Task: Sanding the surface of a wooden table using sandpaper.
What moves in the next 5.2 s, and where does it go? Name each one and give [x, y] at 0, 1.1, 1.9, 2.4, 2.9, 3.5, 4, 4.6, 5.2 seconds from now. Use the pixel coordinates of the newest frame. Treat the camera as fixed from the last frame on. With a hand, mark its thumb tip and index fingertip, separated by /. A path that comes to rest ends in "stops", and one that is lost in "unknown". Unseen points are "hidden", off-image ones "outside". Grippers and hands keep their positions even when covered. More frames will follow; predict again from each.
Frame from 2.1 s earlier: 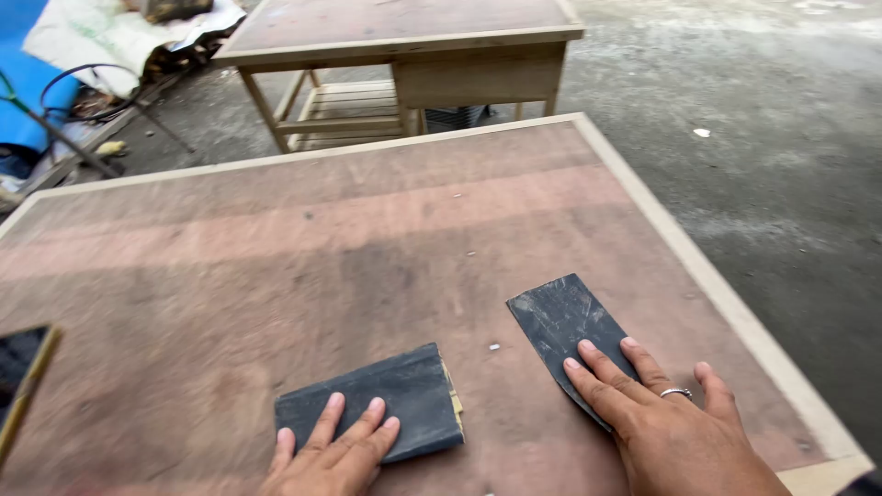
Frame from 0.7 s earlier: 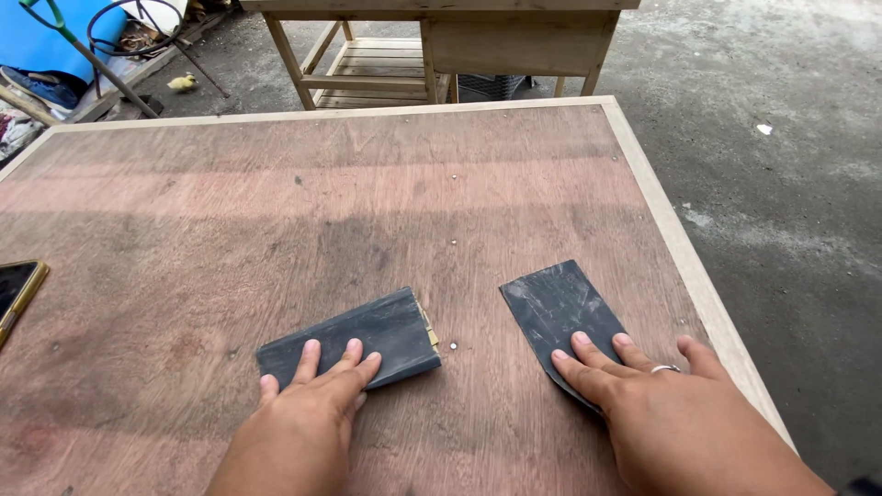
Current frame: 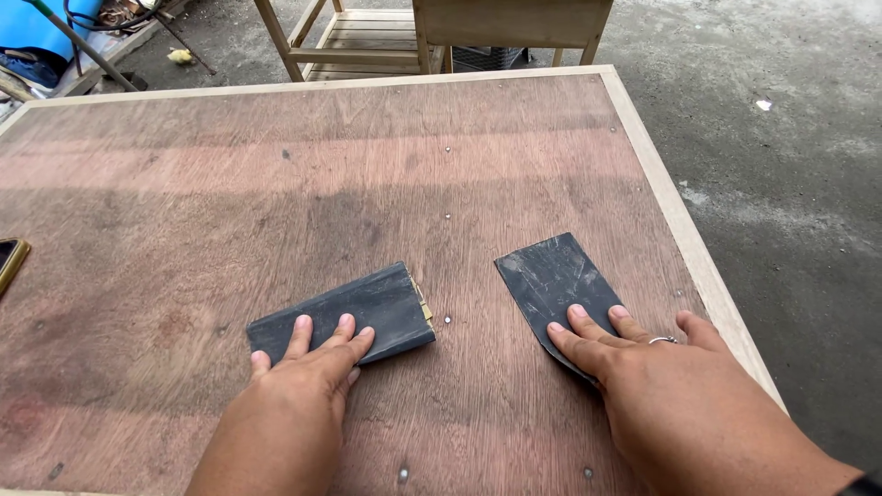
folded dark sandpaper with yellow edge: [342, 321] [269, 367] [139, 357] [147, 355] [147, 356] [154, 353] stops
scuffed dark sandpaper sheet: [561, 298] [561, 299] [394, 368] [402, 363] [448, 341] [516, 333] [519, 337] [463, 318] [304, 427]
left hand: [351, 376]/[364, 333] [296, 390]/[298, 359] [177, 376]/[180, 346] [189, 377]/[190, 342] [184, 372]/[189, 346] [190, 369]/[193, 340] stops
right hand: [617, 408]/[566, 330] [616, 375]/[569, 336] [420, 465]/[387, 400] [409, 482]/[401, 413] [452, 485]/[445, 389] [524, 429]/[513, 368] [509, 423]/[508, 374] [500, 405]/[460, 335] outside/[260, 486]

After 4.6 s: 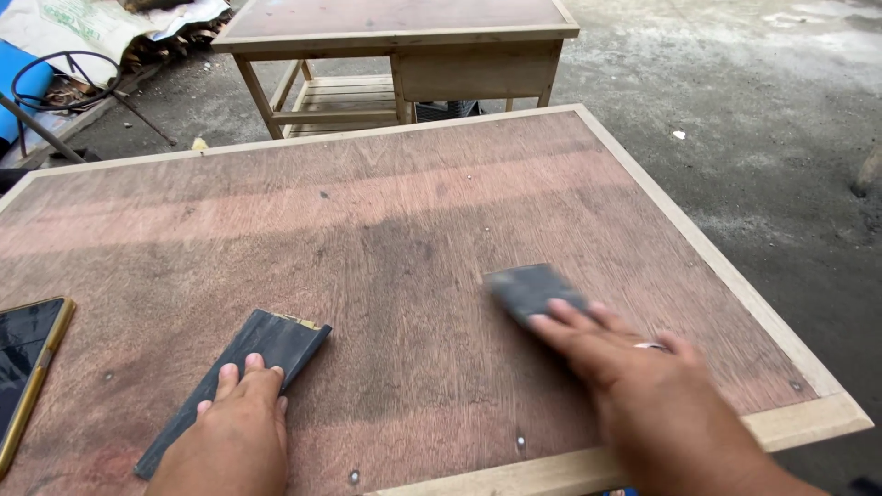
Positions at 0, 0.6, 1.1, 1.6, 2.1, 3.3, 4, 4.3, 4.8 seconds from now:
folded dark sandpaper with yellow edge: [237, 389] [234, 395] [234, 397] [233, 397] [235, 393] [303, 332] [299, 258] [425, 355] [302, 320]
scuffed dark sandpaper sheet: [546, 304] [454, 404] [470, 365] [489, 341] [504, 336] [600, 309] [596, 303] stops
left hand: [276, 406]/[270, 376] [274, 406]/[267, 379] [274, 409]/[268, 378] [275, 408]/[268, 380] [277, 405]/[267, 377] [294, 373]/[286, 343] [288, 291]/[296, 279] [439, 408]/[465, 360] [308, 353]/[338, 312]
right hand: [596, 369]/[545, 320] [482, 490]/[443, 452] [516, 453]/[462, 395] [515, 456]/[481, 367] [532, 464]/[495, 358] [653, 382]/[596, 326] [651, 379]/[592, 324] [652, 382]/[591, 323] [637, 366]/[588, 335]

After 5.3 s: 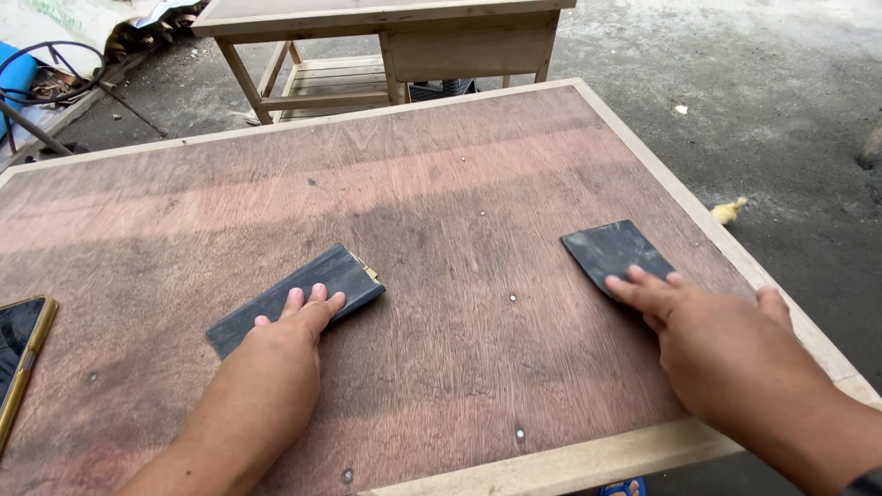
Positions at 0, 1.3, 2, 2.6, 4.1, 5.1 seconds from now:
folded dark sandpaper with yellow edge: [296, 302] [294, 298] [294, 297] [296, 297] [285, 228] [359, 315]
scuffed dark sandpaper sheet: [623, 266] [603, 266] [613, 264] [573, 264] [596, 266] [493, 308]
left hand: [297, 337]/[334, 291] [286, 348]/[333, 288] [290, 342]/[331, 288] [292, 345]/[334, 289] [270, 272]/[292, 278] [362, 378]/[399, 309]
right hand: [680, 324]/[618, 287] [657, 324]/[600, 304] [653, 325]/[614, 309] [656, 312]/[584, 273] [662, 329]/[599, 292] [533, 389]/[484, 347]

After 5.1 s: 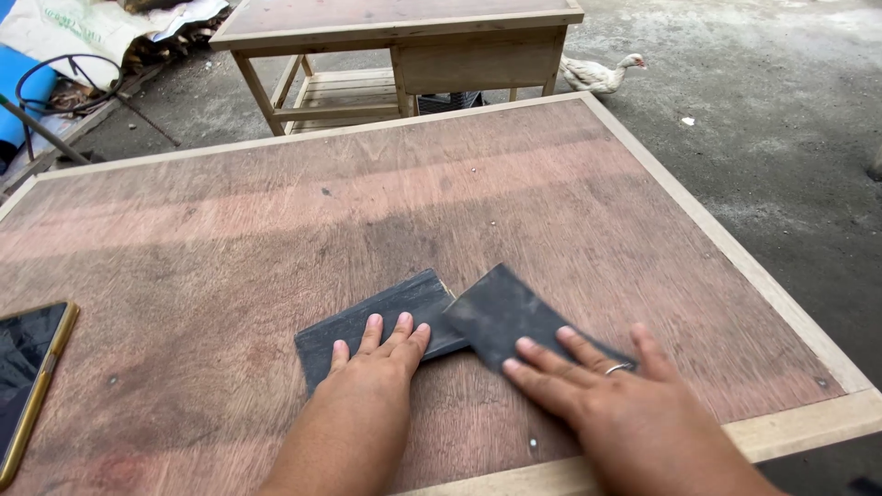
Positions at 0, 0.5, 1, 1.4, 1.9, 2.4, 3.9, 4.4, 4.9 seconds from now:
folded dark sandpaper with yellow edge: [379, 328] [387, 329] [388, 330] [388, 332] [370, 280] [341, 330] [337, 327] [500, 336] [470, 264]
scuffed dark sandpaper sheet: [518, 324] [578, 312] [596, 302] [622, 291] [621, 287] [622, 292] [625, 277] [647, 210] [664, 228]
left hand: [382, 392]/[419, 323] [382, 397]/[419, 329] [384, 390]/[424, 323] [387, 387]/[421, 329] [334, 324]/[382, 264] [323, 382]/[374, 327] [329, 372]/[362, 330] [523, 405]/[533, 337] [477, 305]/[488, 260]
right hand: [559, 407]/[510, 364] [642, 396]/[579, 345] [673, 367]/[600, 322] [692, 365]/[624, 314] [692, 355]/[625, 310] [702, 367]/[626, 314] [696, 342]/[627, 303] [703, 246]/[654, 226] [709, 263]/[681, 244]

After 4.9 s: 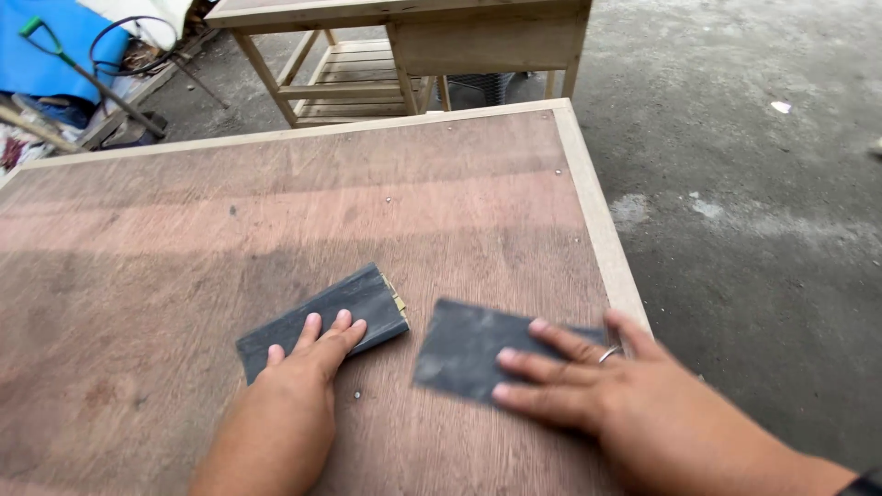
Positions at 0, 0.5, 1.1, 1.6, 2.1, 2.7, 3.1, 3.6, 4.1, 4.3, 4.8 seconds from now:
folded dark sandpaper with yellow edge: [322, 324] [324, 362] outside outside [244, 436] [235, 353] [238, 360] [190, 463] [212, 469] [257, 402] [303, 266]
scuffed dark sandpaper sheet: [496, 354] [534, 321] [548, 333] outside [444, 369] [524, 246] [514, 321] [495, 495] [498, 495] [492, 447] [511, 346]
left hand: [309, 377]/[355, 319] [321, 422]/[359, 360] outside outside outside/[284, 435] [234, 415]/[270, 341] [229, 421]/[276, 348] outside/[238, 450] outside/[260, 455] [236, 475]/[298, 394] [306, 294]/[332, 268]
right hand: [550, 413]/[489, 392] [621, 369]/[528, 356] [610, 426]/[544, 358] outside [540, 438]/[430, 413] [590, 306]/[520, 272] [570, 413]/[502, 361] outside outside outside/[481, 491] [558, 413]/[494, 368]

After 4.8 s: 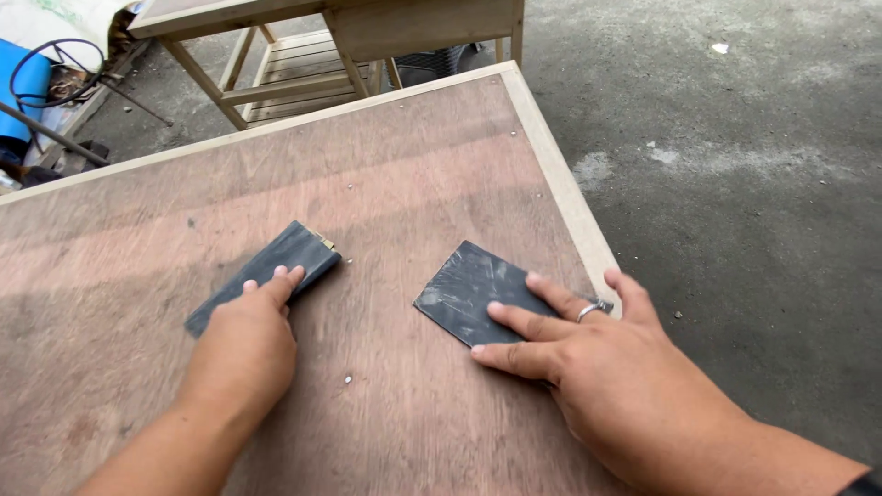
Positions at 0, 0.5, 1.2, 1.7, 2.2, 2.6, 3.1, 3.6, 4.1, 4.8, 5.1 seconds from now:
folded dark sandpaper with yellow edge: [265, 277] [268, 388] outside [312, 464] [173, 456] [106, 357] [114, 291] [280, 464] outside [284, 416] [242, 343]
scuffed dark sandpaper sheet: [491, 300] [494, 334] outside [444, 268] [325, 322] [335, 259] [283, 349] [477, 348] [615, 449] [548, 356] [544, 339]
left hand: [274, 305]/[296, 272] [264, 462]/[309, 375] outside outside/[344, 462] outside/[202, 438] [116, 394]/[142, 351] [121, 318]/[142, 291] outside/[307, 460] outside [302, 464]/[317, 400] [216, 391]/[252, 345]
right hand: [549, 352]/[479, 326] [566, 408]/[497, 367] outside [509, 322]/[448, 296] [380, 378]/[325, 365] [354, 323]/[326, 285] [291, 433]/[247, 390] [510, 436]/[471, 376] outside [584, 465]/[533, 402] [563, 435]/[532, 384]

